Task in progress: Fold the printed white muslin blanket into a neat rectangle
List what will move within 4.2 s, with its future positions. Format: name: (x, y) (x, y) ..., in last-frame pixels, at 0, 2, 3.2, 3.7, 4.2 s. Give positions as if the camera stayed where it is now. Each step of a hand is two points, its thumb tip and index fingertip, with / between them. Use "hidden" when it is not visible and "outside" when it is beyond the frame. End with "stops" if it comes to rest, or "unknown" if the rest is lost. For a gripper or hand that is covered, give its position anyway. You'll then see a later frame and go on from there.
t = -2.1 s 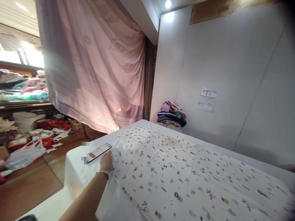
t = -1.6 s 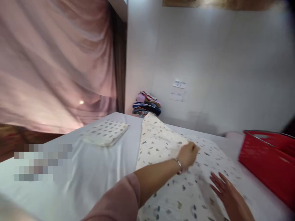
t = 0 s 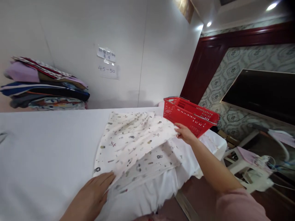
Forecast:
printed white muslin blanket: (136, 144) (137, 148) (123, 153) (126, 107) (102, 93)
left hand: (103, 193)/(114, 178) (88, 178)/(90, 174) outside (62, 57)/(66, 59) (19, 82)/(38, 84)
right hand: (174, 130)/(174, 124) (180, 156)/(180, 153) (187, 144)/(184, 140) (163, 81)/(163, 80) (147, 100)/(148, 99)

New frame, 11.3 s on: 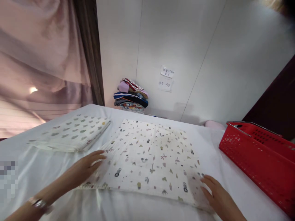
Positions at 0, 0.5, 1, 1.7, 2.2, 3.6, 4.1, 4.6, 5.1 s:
printed white muslin blanket: (151, 157) (147, 153) (146, 149) (147, 147) (147, 147) (146, 151) (150, 150) (147, 152) (149, 152)
left hand: (102, 163)/(106, 160) (135, 162)/(138, 151) (136, 163)/(140, 149) (134, 164)/(138, 151) (134, 163)/(137, 151) (137, 160)/(139, 150) (139, 158)/(140, 149) (157, 190)/(159, 184) (156, 183)/(156, 183)
right hand: (201, 188)/(199, 181) (173, 152)/(175, 146) (168, 134)/(171, 131) (168, 129)/(170, 127) (177, 131)/(180, 129) (171, 149)/(173, 144) (203, 174)/(202, 168) (186, 194)/(181, 185) (188, 190)/(182, 183)

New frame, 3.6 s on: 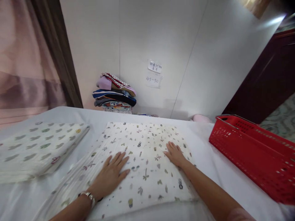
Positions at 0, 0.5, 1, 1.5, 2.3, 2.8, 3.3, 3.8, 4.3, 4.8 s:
left hand: (127, 172)/(129, 158) (129, 170)/(129, 157) (153, 208)/(155, 199) (152, 200)/(151, 198) (149, 197)/(151, 196) (148, 197)/(151, 199) (146, 172)/(150, 172) (147, 199)/(152, 202) (150, 202)/(152, 203) (148, 199)/(154, 201)
right hand: (165, 152)/(166, 145) (200, 175)/(198, 168) (186, 203)/(179, 194) (187, 198)/(180, 191) (186, 191)/(181, 188) (189, 196)/(183, 192) (192, 175)/(184, 174) (192, 196)/(186, 196) (200, 203)/(191, 194) (208, 193)/(199, 187)

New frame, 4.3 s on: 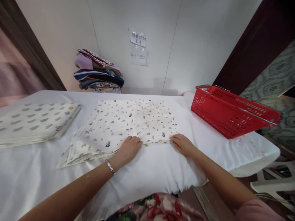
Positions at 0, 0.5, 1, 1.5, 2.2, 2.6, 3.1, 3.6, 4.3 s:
printed white muslin blanket: (127, 123) (127, 125) (135, 126) (140, 130) stops
left hand: (139, 145)/(141, 147) (137, 144)/(142, 145) (145, 152)/(146, 151) (138, 153)/(139, 152) (71, 166)/(73, 163) (70, 161)/(75, 161) (76, 165)/(84, 164) (82, 159)/(76, 164) (73, 151)/(70, 149)
right hand: (174, 143)/(169, 140) (181, 137)/(176, 136) (179, 144)/(172, 141) (153, 149)/(147, 148) stops

